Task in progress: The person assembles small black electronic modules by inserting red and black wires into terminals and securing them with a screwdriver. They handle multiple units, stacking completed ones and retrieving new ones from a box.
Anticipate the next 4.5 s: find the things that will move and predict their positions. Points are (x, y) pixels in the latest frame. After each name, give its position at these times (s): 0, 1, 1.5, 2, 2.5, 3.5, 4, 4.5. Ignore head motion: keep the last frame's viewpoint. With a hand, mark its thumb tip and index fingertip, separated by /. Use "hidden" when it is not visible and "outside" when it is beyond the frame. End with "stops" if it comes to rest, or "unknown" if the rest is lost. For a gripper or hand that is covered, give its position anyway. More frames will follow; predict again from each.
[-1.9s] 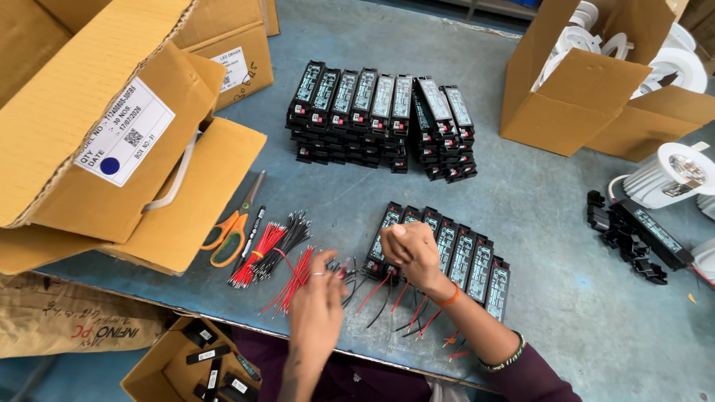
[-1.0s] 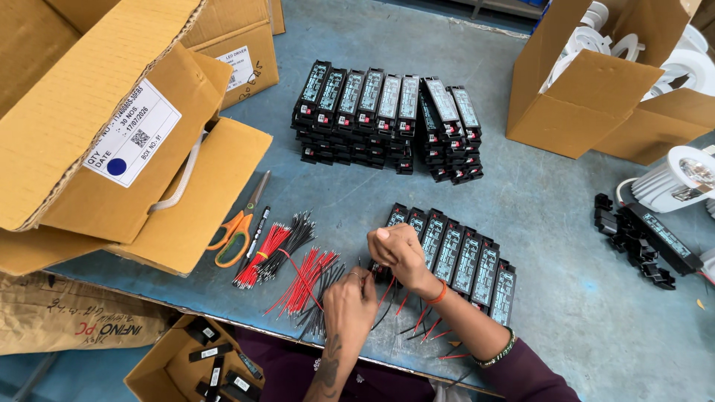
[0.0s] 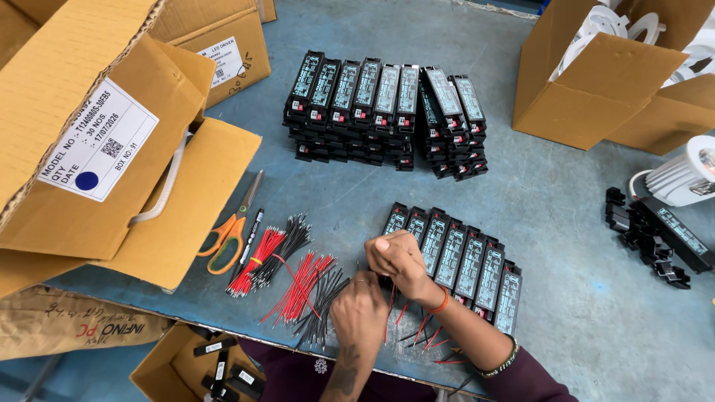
green-handled screwdriver: hidden (545, 293) (522, 268) (499, 244) (388, 280) stops
black LED driver module: (392, 227) (384, 243) (419, 252) (423, 254) (423, 254) (440, 262) (468, 287) (454, 307)
black LED driver module: (414, 227) (414, 227) (451, 254) (450, 247) (450, 247) (462, 255) (475, 269) (463, 266)
black LED driver module: (432, 242) (432, 242) (464, 250) (457, 226) (457, 226) (469, 247) stops
black LED driver module: (450, 256) (450, 256) (483, 256) (482, 230) (482, 230) (493, 246) (492, 240) (492, 240)
black LED driver module: (470, 266) (470, 266) (503, 259) (502, 240) (502, 240) (511, 241) (507, 231) (507, 231)
black LED driver module: (489, 279) (489, 279) (526, 264) (531, 257) (531, 257) (535, 237) (522, 224) (522, 224)
black LED driver module: (508, 300) (500, 306) (549, 274) (550, 268) (550, 268) (549, 243) (548, 225) (548, 225)
black plastic end cap: hidden hidden hidden hidden hidden hidden (611, 212) (614, 252)
short black wire: (365, 289) (354, 316) (424, 336) (437, 338) hidden hidden (522, 340) (516, 358)
left hand: (372, 277)/(371, 278) (367, 252)/(362, 228) (414, 275)/(404, 244) (337, 289)/(335, 269) (341, 283)/(333, 255) (471, 289)/(489, 242) (479, 312)/(489, 259) (460, 334)/(471, 296)
right hand: (383, 242)/(400, 269) (514, 276)/(528, 288) (538, 279)/(549, 269) (465, 281)/(442, 257) (461, 285)/(437, 256) (537, 240)/(539, 225) (605, 224)/(616, 214) (611, 264)/(615, 250)

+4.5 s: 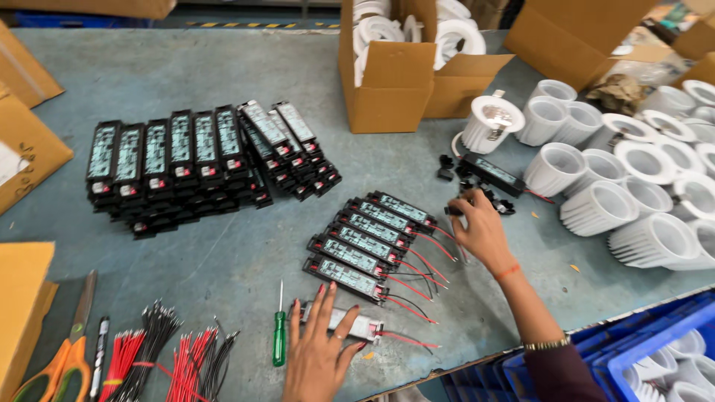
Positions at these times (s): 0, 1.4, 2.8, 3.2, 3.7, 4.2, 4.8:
black LED driver module: (344, 323) (339, 324) (342, 327) (348, 335) (344, 333) (347, 344) (342, 343)
black plastic end cap: (454, 209) (458, 277) (382, 325) (382, 333) (357, 313) (352, 338) (347, 337)
short black wire: (411, 341) (405, 326) hidden hidden (386, 282) (363, 311) (354, 311)
left hand: (361, 343)/(356, 304) (366, 340)/(352, 309) (368, 344)/(357, 315) (368, 347)/(357, 318) (360, 336)/(333, 320) (348, 357)/(343, 319) (338, 352)/(331, 315)
right hand: (455, 220)/(453, 207) (453, 297)/(455, 269) (385, 342)/(375, 315) (381, 350)/(375, 321) (359, 329)/(360, 304) (362, 350)/(355, 318) (353, 349)/(347, 321)

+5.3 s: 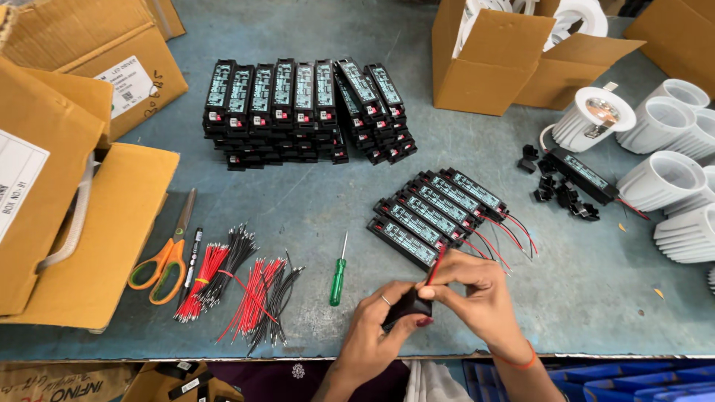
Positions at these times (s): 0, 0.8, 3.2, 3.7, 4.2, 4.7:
black LED driver module: (407, 242) (407, 242) (407, 242) (407, 235) (406, 242) (401, 266)
black plastic end cap: hidden (587, 211) (596, 235) (555, 238) (550, 246) (510, 277)
short black wire: (432, 269) (419, 276) hidden hidden hidden hidden
right hand: (420, 291)/(425, 287) (404, 321)/(401, 273) (576, 230)/(595, 219) (550, 254)/(559, 225) (541, 271)/(531, 245) (503, 306)/(500, 270)

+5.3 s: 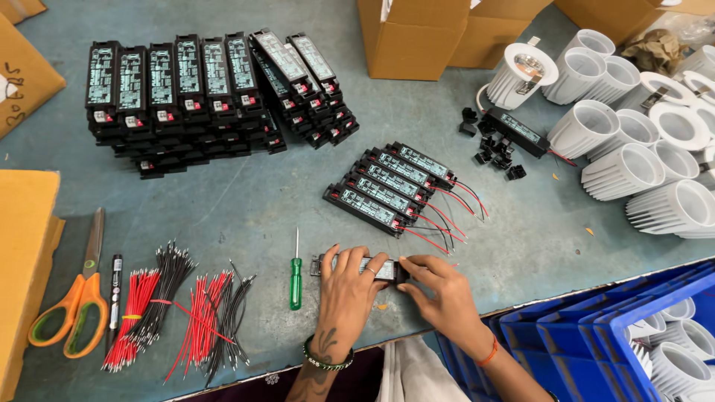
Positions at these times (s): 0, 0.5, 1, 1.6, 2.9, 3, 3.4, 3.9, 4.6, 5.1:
black LED driver module: (360, 267) (361, 269) (361, 268) (370, 278) (397, 282) (383, 283) (378, 281) stops
black LED driver module: (366, 208) (366, 208) (366, 208) (366, 208) (366, 208) (366, 208) (365, 204) (355, 232) (358, 241) (357, 243)
black plastic end cap: (401, 271) (401, 269) (397, 271) (398, 270) (420, 270) (420, 280) (409, 285) stops
black plastic end cap: (515, 172) (515, 172) (515, 172) (515, 172) (515, 172) (515, 172) (515, 172) (488, 198) (511, 206) (513, 215)
left hand: (386, 283)/(384, 255) (386, 282)/(385, 255) (385, 285)/(380, 255) (384, 289)/(375, 262) (413, 305)/(400, 257) (401, 298)/(401, 263) (381, 254)/(388, 223) (368, 251)/(378, 219) (377, 254)/(378, 228) (384, 257)/(385, 231)
right hand: (403, 287)/(403, 258) (400, 285)/(396, 262) (398, 288)/(399, 257) (436, 272)/(454, 260) (433, 268)/(423, 252) (478, 234)/(459, 228) (481, 167)/(474, 150) (493, 199)/(490, 194) (498, 211)/(516, 202) (513, 226)/(506, 198)

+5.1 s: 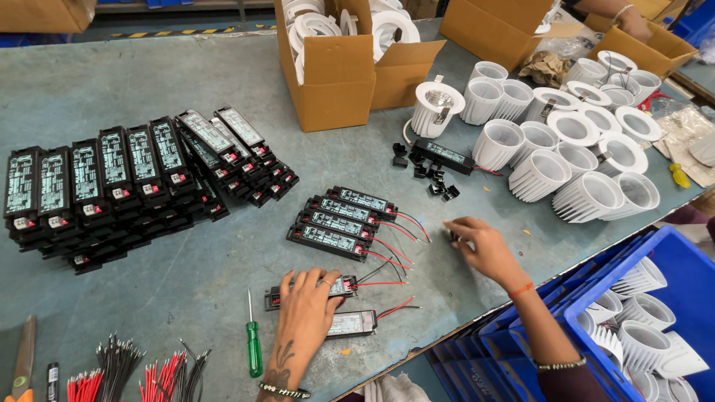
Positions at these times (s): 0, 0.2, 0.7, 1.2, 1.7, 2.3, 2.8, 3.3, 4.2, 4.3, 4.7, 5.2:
black LED driver module: (312, 290) (311, 289) (310, 290) (310, 292) (313, 292) (312, 290) (325, 294) (328, 290) (324, 300) stops
black LED driver module: (328, 240) (328, 240) (328, 240) (328, 240) (328, 240) (328, 240) (328, 240) (328, 240) (330, 242) (330, 244) (321, 266) (320, 266)
black plastic end cap: (452, 234) (425, 241) (350, 282) (349, 285) (352, 286) (349, 281) (344, 285) (350, 284) (357, 301) stops
black plastic end cap: hidden hidden (450, 195) (450, 195) (450, 195) (450, 195) (450, 195) (450, 195) (432, 203) (430, 204) (447, 230) (465, 234)
left hand: (340, 299)/(337, 273) (340, 296)/(336, 273) (339, 295)/(335, 273) (340, 296)/(335, 273) (340, 298)/(335, 274) (337, 295)/(331, 274) (340, 305)/(326, 279) (345, 300)/(331, 282) (343, 271)/(343, 232) (342, 268)/(343, 234) (332, 279)/(331, 256) (333, 278)/(332, 257)
right hand: (455, 244)/(443, 220) (424, 262)/(424, 227) (355, 296)/(347, 271) (353, 298)/(345, 275) (353, 301)/(352, 278) (368, 283)/(366, 279) (369, 274)/(385, 250) (341, 297)/(342, 274) (433, 203)/(434, 195) (430, 209)/(431, 203) (443, 224)/(447, 225) (465, 233)/(466, 219)

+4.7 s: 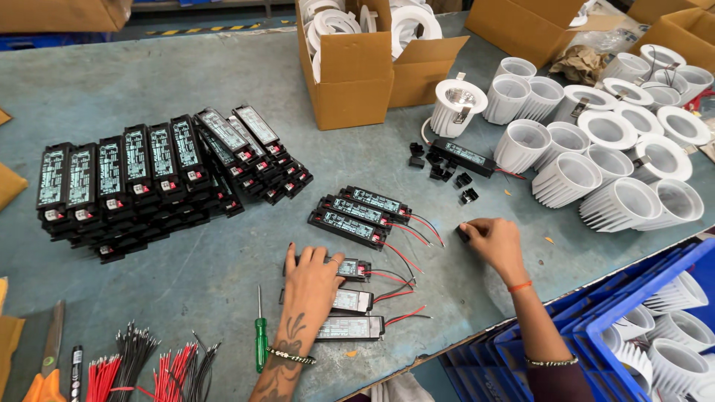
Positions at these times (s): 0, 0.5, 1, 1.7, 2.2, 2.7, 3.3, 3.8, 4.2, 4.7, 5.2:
black LED driver module: (331, 267) (330, 267) (332, 269) (331, 270) (335, 271) (334, 264) (355, 265) (357, 264) (337, 269) (335, 278) (335, 278)
black LED driver module: (349, 226) (349, 226) (349, 226) (349, 226) (349, 226) (349, 226) (349, 226) (349, 226) (349, 226) (350, 230) (339, 246)
black plastic end cap: (464, 233) (483, 239) (382, 273) (366, 268) (368, 270) (364, 263) (374, 258) (378, 262) (362, 262) (369, 278) (369, 278)
black plastic end cap: (468, 195) (468, 195) (468, 195) (468, 195) (468, 195) (468, 195) (468, 195) (468, 195) (466, 200) (453, 221) (457, 226)
left hand: (342, 280)/(341, 257) (343, 279)/(342, 258) (345, 280)/(342, 258) (346, 279)/(343, 256) (345, 278)/(344, 256) (341, 276)/(343, 252) (363, 278)/(352, 251) (366, 281)/(352, 260) (347, 280)/(346, 252) (355, 249)/(361, 219) (346, 257)/(349, 235)
right hand: (460, 227)/(464, 228) (482, 237)/(484, 222) (390, 285)/(382, 256) (364, 280)/(359, 257) (364, 283)/(362, 262) (383, 272)/(381, 263) (395, 263)/(442, 222) (369, 276)/(371, 249) (466, 208)/(464, 195) (450, 220)/(456, 215) (466, 223)/(463, 210)

